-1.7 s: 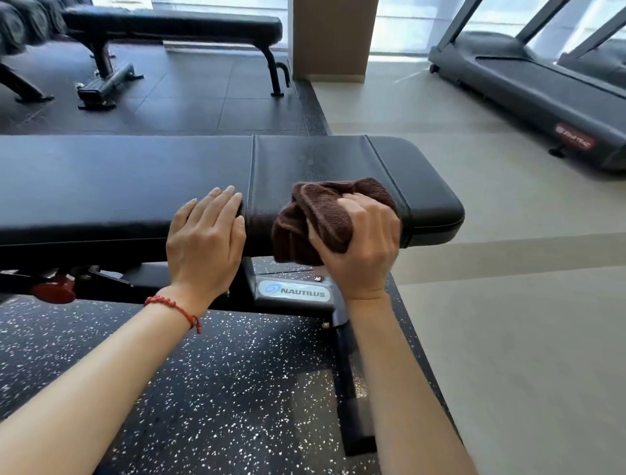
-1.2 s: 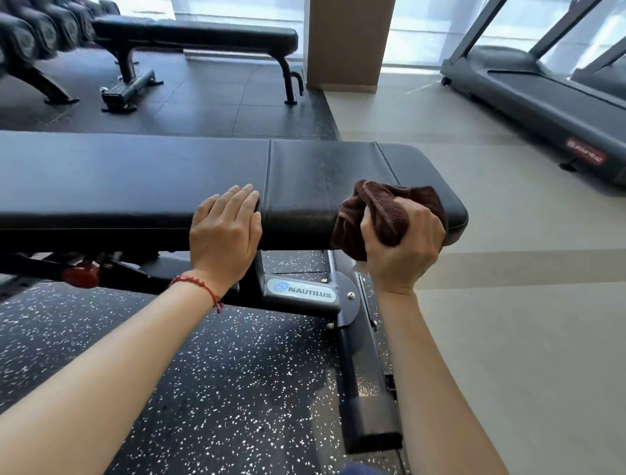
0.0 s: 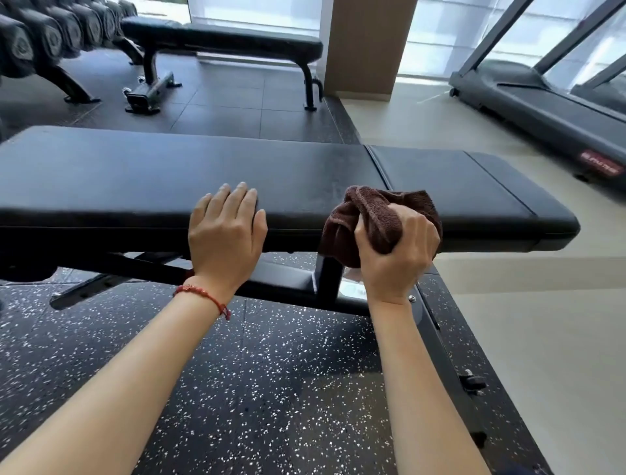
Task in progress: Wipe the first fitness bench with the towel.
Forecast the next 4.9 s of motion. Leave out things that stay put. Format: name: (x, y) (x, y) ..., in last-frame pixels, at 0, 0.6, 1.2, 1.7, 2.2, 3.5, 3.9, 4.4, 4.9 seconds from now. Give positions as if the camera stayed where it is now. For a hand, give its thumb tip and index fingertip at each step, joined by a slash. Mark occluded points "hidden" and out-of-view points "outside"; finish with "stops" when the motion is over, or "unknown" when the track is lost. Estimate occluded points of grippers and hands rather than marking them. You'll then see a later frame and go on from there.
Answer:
brown towel: (376, 221) (255, 217) (211, 214) (200, 214) (198, 213) outside outside outside outside
left hand: (257, 206)/(248, 195) (137, 205)/(132, 189) (137, 207)/(133, 192) (135, 205)/(133, 190) (61, 198)/(68, 184) outside outside outside outside
right hand: (369, 208)/(389, 210) (231, 212)/(254, 200) (188, 208)/(218, 202) (173, 216)/(202, 205) (172, 206)/(199, 200) outside outside/(9, 204) outside outside

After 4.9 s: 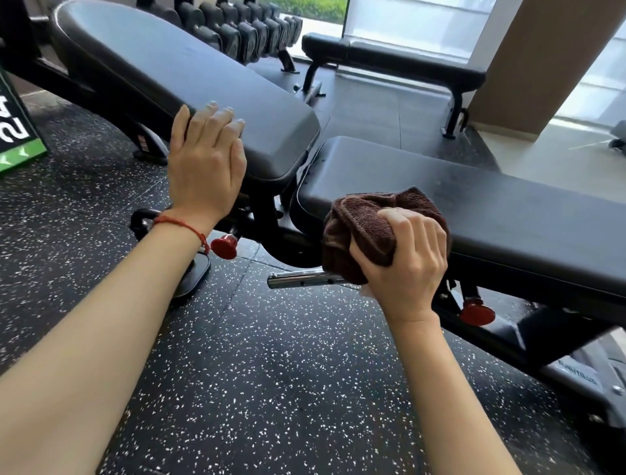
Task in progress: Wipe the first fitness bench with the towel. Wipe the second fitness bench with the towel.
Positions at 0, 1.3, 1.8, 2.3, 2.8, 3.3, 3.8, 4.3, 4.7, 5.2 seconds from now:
brown towel: (379, 229) outside hidden hidden hidden outside outside outside outside outside
left hand: (237, 135)/(236, 123) outside unknown
right hand: (358, 221)/(384, 213) outside unknown

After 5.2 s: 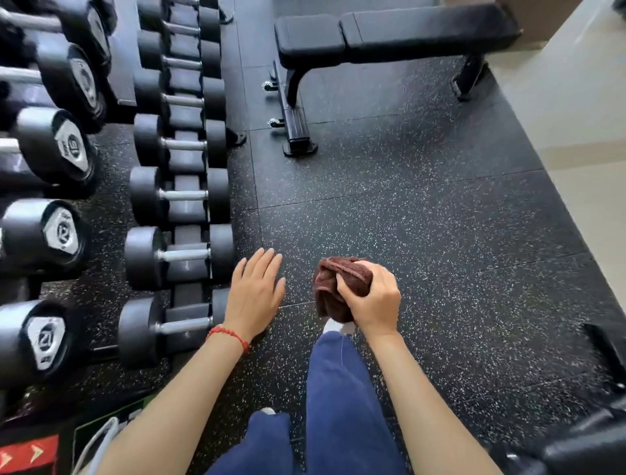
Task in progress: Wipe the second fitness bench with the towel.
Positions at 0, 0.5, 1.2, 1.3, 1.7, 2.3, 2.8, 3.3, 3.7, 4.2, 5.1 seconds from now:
brown towel: (342, 286) (384, 162) (361, 33) (362, 22) outside outside outside (304, 32) (302, 34) (300, 19) (313, 23)
left hand: (282, 279)/(276, 264) (326, 156)/(316, 153) (318, 23)/(310, 31) (319, 12)/(311, 22) outside outside outside/(281, 3) (286, 29)/(282, 29) (283, 28)/(283, 25) (282, 28)/(283, 24) (294, 34)/(291, 30)
right hand: (339, 273)/(353, 268) (384, 147)/(394, 149) (360, 19)/(368, 28) (360, 8)/(368, 16) outside outside outside (298, 34)/(303, 30) (295, 38)/(301, 32) (293, 15)/(300, 16) (308, 19)/(315, 21)

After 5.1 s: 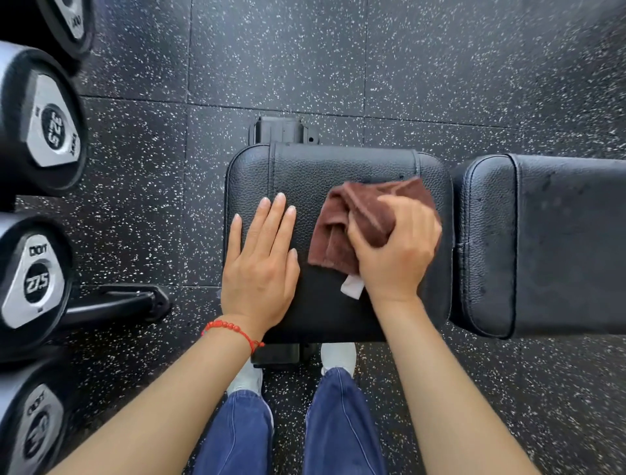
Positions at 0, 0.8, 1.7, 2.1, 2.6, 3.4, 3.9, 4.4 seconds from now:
brown towel: (368, 221) (399, 307) (440, 187) (529, 287) (526, 206) (540, 277) (572, 212) (593, 292)
left hand: (289, 246)/(286, 207) (288, 245)/(284, 204) (377, 251)/(365, 210) (380, 248)/(364, 211) (440, 234)/(424, 199) (449, 235)/(426, 200) (450, 234)/(426, 200) (495, 250)/(470, 216)
right hand: (354, 209)/(379, 203) (374, 314)/(396, 298) (439, 176)/(461, 156) (508, 288)/(527, 272) (512, 192)/(525, 183) (534, 256)/(544, 257) (566, 200)/(580, 203) (578, 293)/(602, 276)

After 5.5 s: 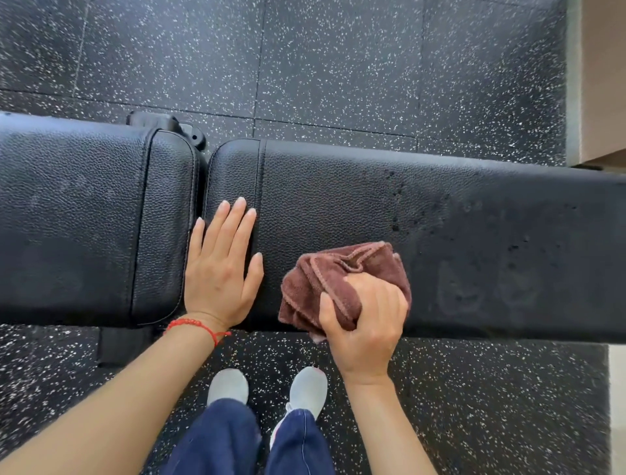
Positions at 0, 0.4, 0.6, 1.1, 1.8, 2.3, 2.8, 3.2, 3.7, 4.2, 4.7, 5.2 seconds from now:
brown towel: (342, 286) (344, 276) (370, 195) (413, 267) (458, 187) (501, 296) (526, 196) (547, 263) (573, 246) (604, 245) (621, 277) outside
left hand: (257, 249)/(249, 208) (259, 248)/(248, 209) (261, 245)/(248, 212) (329, 233)/(313, 198) (411, 242)/(393, 207) (404, 242)/(385, 207) (408, 239)/(387, 204) (407, 238)/(387, 203) (485, 245)/(467, 216) (521, 248)/(514, 217) (524, 247)/(514, 215) (610, 240)/(587, 212)
right hand: (333, 283)/(345, 281) (344, 253)/(356, 258) (375, 166)/(391, 175) (410, 257)/(417, 262) (466, 161)/(477, 165) (503, 288)/(499, 290) (534, 174)/(542, 180) (544, 254)/(547, 257) (585, 228)/(588, 234) (608, 234)/(605, 238) outside/(622, 260) outside

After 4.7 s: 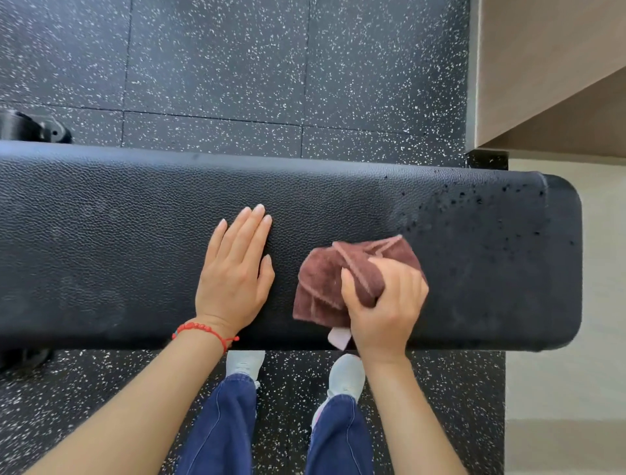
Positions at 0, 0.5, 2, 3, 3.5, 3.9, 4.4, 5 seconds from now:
brown towel: (355, 280) (402, 226) (460, 273) (522, 307) (535, 196) (545, 254) (542, 319) (459, 347)
left hand: (264, 249)/(263, 214) (342, 241)/(335, 209) (361, 242)/(342, 210) (447, 271)/(433, 237) (441, 272)/(430, 235) (439, 271)/(430, 234) (452, 275)/(437, 245) (362, 324)/(359, 287)
right hand: (351, 262)/(369, 261) (397, 213)/(413, 217) (462, 261)/(482, 237) (521, 294)/(529, 284) (554, 172)/(556, 166) (551, 244)/(549, 239) (556, 311)/(549, 304) (483, 345)/(482, 333)

